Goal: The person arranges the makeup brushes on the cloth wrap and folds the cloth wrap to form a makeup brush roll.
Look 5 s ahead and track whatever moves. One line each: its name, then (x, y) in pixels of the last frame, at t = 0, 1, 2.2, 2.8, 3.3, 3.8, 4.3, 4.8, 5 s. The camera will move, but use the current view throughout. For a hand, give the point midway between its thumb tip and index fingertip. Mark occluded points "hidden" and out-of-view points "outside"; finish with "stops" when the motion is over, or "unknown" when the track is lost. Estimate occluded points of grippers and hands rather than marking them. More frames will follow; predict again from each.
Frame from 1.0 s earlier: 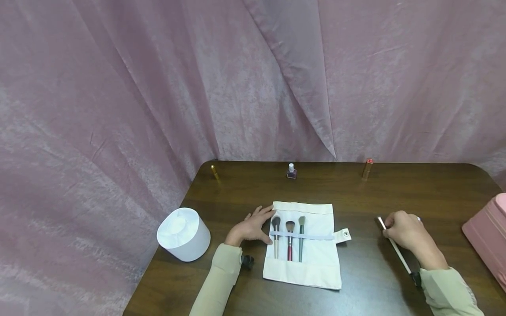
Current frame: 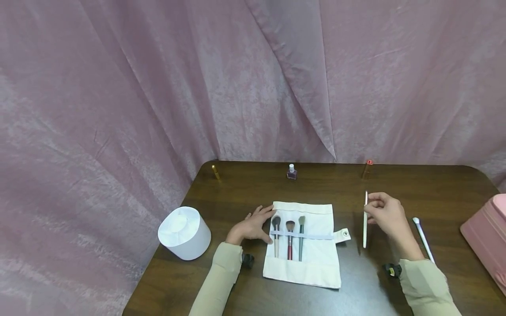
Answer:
thin cream makeup brush: (365, 219) (326, 206) (314, 220) (313, 226) (312, 232) (312, 237) stops
right hand: (363, 202) (335, 191) (312, 204) (311, 208) (310, 213) (310, 221) (310, 226) (311, 225) (312, 220)

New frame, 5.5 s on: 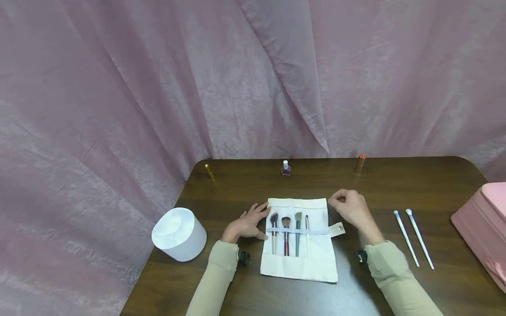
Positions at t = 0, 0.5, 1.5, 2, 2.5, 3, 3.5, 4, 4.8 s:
small-tipped lavender makeup brush: (406, 238) (406, 238) (406, 238) (406, 240) (401, 239) (391, 227) (381, 208) (361, 200) (336, 196)
right hand: (328, 200) (361, 200) (394, 214) (398, 221) (393, 223) (383, 212) (379, 193) (361, 187) (336, 185)

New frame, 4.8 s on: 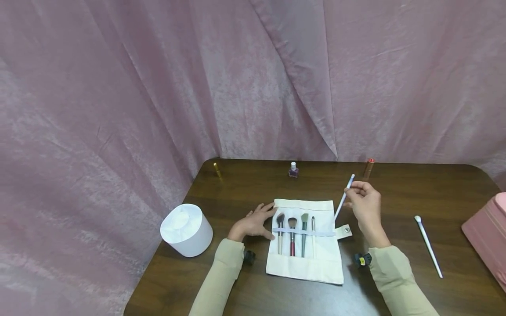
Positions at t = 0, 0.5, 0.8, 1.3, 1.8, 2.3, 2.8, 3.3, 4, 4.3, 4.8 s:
small-tipped lavender makeup brush: (343, 198) (331, 205) (325, 210) (323, 217) (321, 222) (322, 230) (323, 237) (324, 237) stops
right hand: (344, 188) (332, 193) (325, 197) (321, 203) (319, 207) (318, 215) (318, 223) (319, 222) (319, 229) (319, 229) (323, 216)

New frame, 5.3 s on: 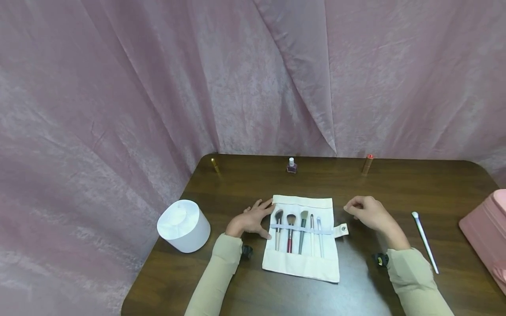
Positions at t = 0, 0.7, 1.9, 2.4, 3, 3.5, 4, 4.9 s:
fluffy-tipped lavender makeup brush: (425, 242) hidden hidden hidden (397, 223) (381, 210) (369, 203) (337, 199)
right hand: (342, 208) (370, 207) unknown

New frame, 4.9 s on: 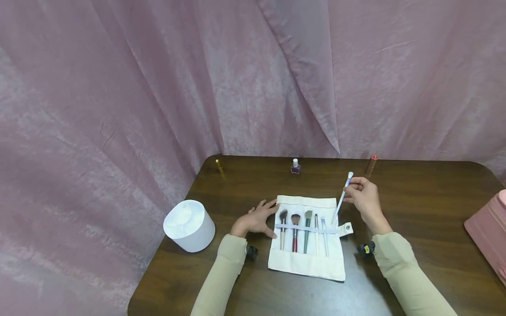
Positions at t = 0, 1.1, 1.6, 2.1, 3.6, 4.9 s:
fluffy-tipped lavender makeup brush: (342, 198) (333, 212) (332, 219) (332, 227) (332, 238) (332, 226)
right hand: (344, 185) (330, 197) (327, 201) (328, 208) (328, 225) (296, 232)

